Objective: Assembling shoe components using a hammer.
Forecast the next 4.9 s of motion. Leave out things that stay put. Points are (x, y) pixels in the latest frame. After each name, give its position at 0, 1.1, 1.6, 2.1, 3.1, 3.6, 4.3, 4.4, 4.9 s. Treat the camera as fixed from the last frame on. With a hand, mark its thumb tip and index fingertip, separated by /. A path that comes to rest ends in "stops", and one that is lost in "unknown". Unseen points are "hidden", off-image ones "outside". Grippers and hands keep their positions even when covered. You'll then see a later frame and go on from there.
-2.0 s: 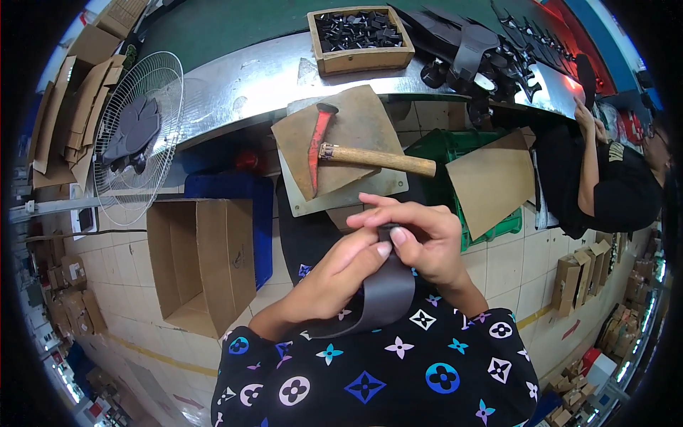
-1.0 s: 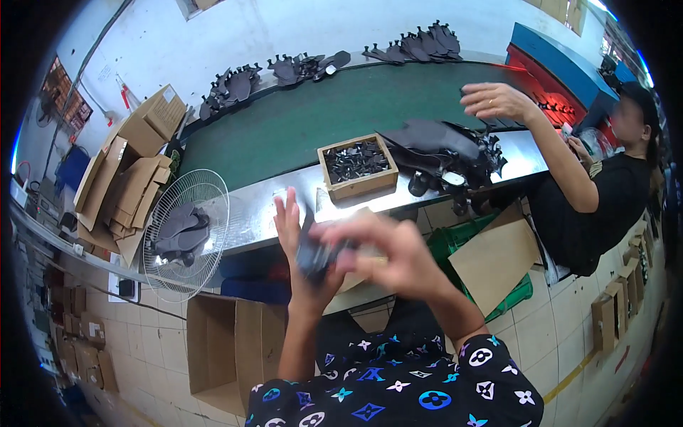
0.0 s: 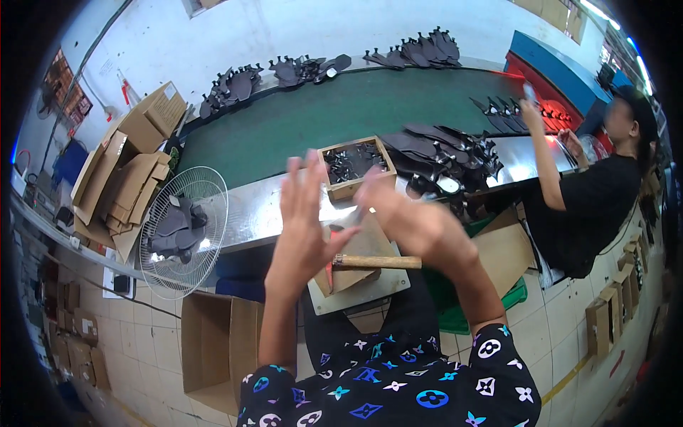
red-headed hammer with wooden handle: (361, 262) (446, 305) (455, 273) (440, 244) (389, 223) (363, 219) (372, 221) (383, 230) (387, 251)
dark gray heeled shoe sole: (357, 211) (361, 272) (361, 272) (361, 272) (349, 273) (371, 278) stops
small black heel tip: hidden hidden (350, 160) (401, 236) (363, 232) (345, 231) stops
left hand: (341, 228)/(319, 175) (358, 160)/(356, 156) (351, 158)/(345, 158) (386, 249)/(378, 231) (336, 228)/(325, 215) (347, 237)/(342, 225) (351, 237)/(348, 225) (352, 239)/(350, 227) (354, 248)/(324, 209)
right hand: (393, 217)/(377, 204) (436, 299)/(434, 298) (434, 265)/(427, 262) (404, 248)/(395, 230) (368, 238)/(367, 231) (354, 231)/(357, 222) (364, 236)/(362, 223) (372, 242)/(369, 224) (376, 256)/(374, 235)

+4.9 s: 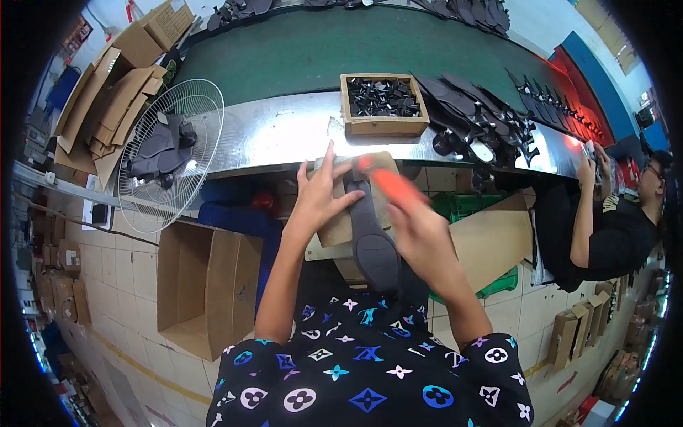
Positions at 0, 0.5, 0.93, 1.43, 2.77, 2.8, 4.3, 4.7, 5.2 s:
red-headed hammer with wooden handle: (401, 208) (420, 200) (375, 205) (384, 211) stops
dark gray heeled shoe sole: (370, 237) (371, 233) (368, 307) (360, 355) (386, 341) (387, 343) (372, 380) (288, 239) (156, 148)
small black heel tip: (359, 176) (359, 176) (373, 248) (405, 320) (402, 291) (402, 294) (421, 346) (199, 187) hidden
left hand: (360, 194)/(332, 143) (356, 190)/(356, 169) (372, 273)/(379, 273) (388, 342)/(397, 340) (397, 309)/(396, 300) (397, 311)/(396, 301) (399, 367)/(399, 364) (219, 191)/(221, 185) (261, 162)/(228, 132)
right hand: (392, 214)/(394, 189) (406, 203)/(405, 186) (373, 221)/(366, 199) (405, 337)/(393, 309) (403, 302)/(381, 271) (402, 301)/(381, 274) (423, 363)/(412, 330) (439, 205)/(440, 195) (477, 83)/(481, 86)

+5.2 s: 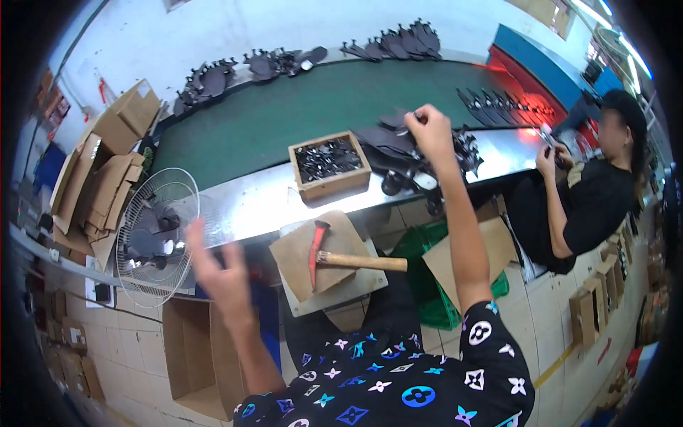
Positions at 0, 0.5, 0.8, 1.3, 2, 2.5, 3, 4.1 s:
red-headed hammer with wooden handle: (348, 260) (352, 261) (411, 303) (438, 295) (406, 228) (350, 209) (334, 201) (338, 243)
dark gray heeled shoe sole: (399, 126) (249, 252) (318, 264) (319, 271) (319, 271) (319, 267) (334, 280) (335, 282)
small black heel tip: hidden hidden hidden hidden (349, 248) (321, 237) (317, 224) (318, 233)
left hand: (230, 239)/(200, 218) (252, 244)/(243, 232) (309, 244)/(281, 223) (310, 153)/(308, 150) (334, 253)/(331, 238) (307, 218)/(300, 211) (318, 234)/(311, 223) (317, 239)/(316, 228)
right hand: (404, 119)/(410, 121) (360, 270)/(373, 227) (405, 307)/(410, 310) (416, 301)/(414, 308) (354, 254)/(348, 232) (326, 238)/(325, 231) (322, 226)/(321, 220) (347, 266)/(344, 243)

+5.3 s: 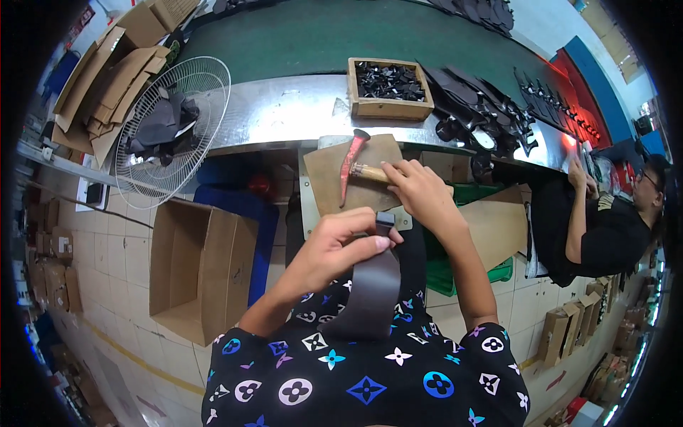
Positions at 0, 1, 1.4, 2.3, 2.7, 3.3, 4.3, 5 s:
dark gray heeled shoe sole: (374, 283) (382, 296) (386, 291) (363, 272) (461, 240) (481, 256) (490, 251) (490, 251)
dark gray heeled shoe sole: hidden hidden hidden hidden hidden hidden (496, 90) (307, 148)
small black heel tip: (385, 218) (394, 233) (385, 232) (352, 203) (457, 177) (513, 253) hidden (516, 247)
left hand: (381, 240)/(386, 244) (391, 253)/(403, 266) (383, 245)/(395, 260) (350, 222)/(356, 218) (382, 204)/(374, 180) (366, 203)/(364, 185) (358, 197)/(363, 186) (316, 156)/(311, 136)
right hand: (393, 186)/(387, 164) (405, 237)/(376, 228) (388, 236)/(366, 228) (401, 254)/(358, 218) (477, 253)/(475, 238) (470, 259)/(475, 263) (508, 80)/(512, 94) (379, 194)/(396, 152)

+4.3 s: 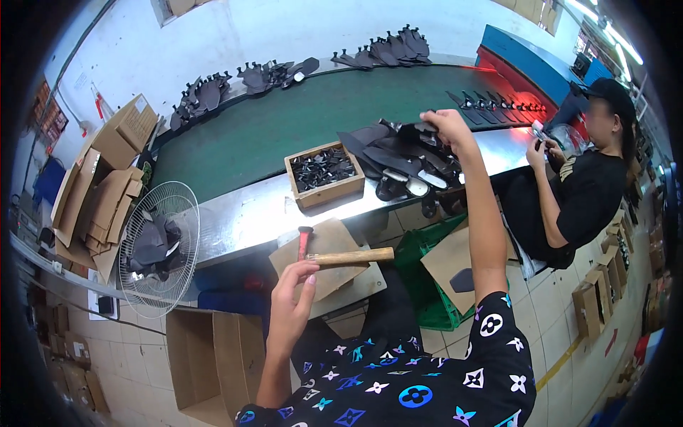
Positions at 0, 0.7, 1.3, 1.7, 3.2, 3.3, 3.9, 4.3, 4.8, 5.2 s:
red-headed hammer with wooden handle: (336, 258) (334, 258) (443, 306) (439, 279) (333, 220) (329, 223) (322, 228) (346, 218) (332, 238) (338, 247)
dark gray heeled shoe sole: (414, 131) (256, 254) (319, 268) (319, 268) (329, 285) stops
left hand: (312, 279)/(315, 269) (263, 259)/(257, 244) (303, 198)/(302, 190) (304, 174)/(304, 171) (318, 237)/(311, 228) (316, 238)/(310, 227) (311, 240)/(309, 230) (313, 240)/(313, 227) (315, 241)/(312, 226) (323, 249)/(278, 209)
right hand: (420, 117)/(429, 128) (336, 269)/(340, 229) (429, 304)/(427, 314) (427, 275)/(421, 285) (322, 230)/(321, 221) (323, 233)/(321, 222) (325, 236)/(322, 228) (336, 237)/(334, 226) (330, 255)/(331, 235) (339, 262)/(339, 249)

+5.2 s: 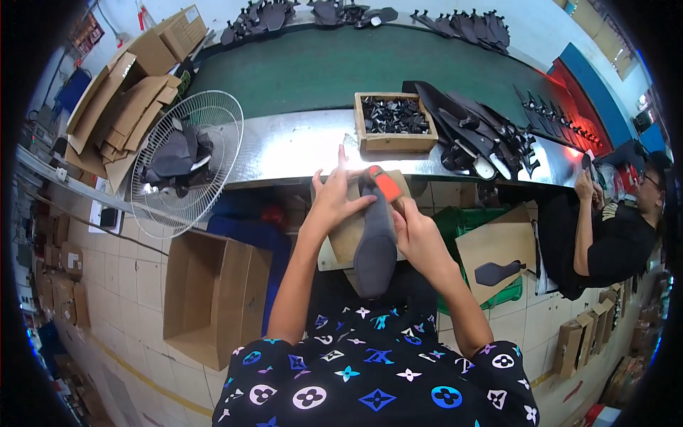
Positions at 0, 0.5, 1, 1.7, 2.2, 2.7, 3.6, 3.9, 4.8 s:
red-headed hammer with wooden handle: (397, 204) (420, 191) (379, 212) (381, 217) stops
dark gray heeled shoe sole: (376, 241) (372, 242) (367, 319) (396, 356) (407, 346) (404, 334) (403, 280) (399, 286) (434, 361)
small black heel tip: (367, 183) (366, 184) (378, 260) (414, 301) (414, 289) (414, 278) hidden hidden (457, 305)
left hand: (373, 202)/(335, 147) (363, 196)/(364, 183) (378, 277)/(389, 290) (406, 314)/(420, 334) (413, 313)/(422, 300) (408, 296)/(421, 304) (380, 299)/(391, 273) (386, 300)/(394, 271) (411, 381)/(431, 371)
right hand: (400, 221)/(404, 207) (411, 200)/(414, 187) (384, 241)/(375, 221) (431, 302)/(399, 301) (415, 301)/(406, 296) (427, 287)/(395, 265) (440, 235)/(436, 213) (439, 224)/(436, 211) (458, 319)/(444, 288)

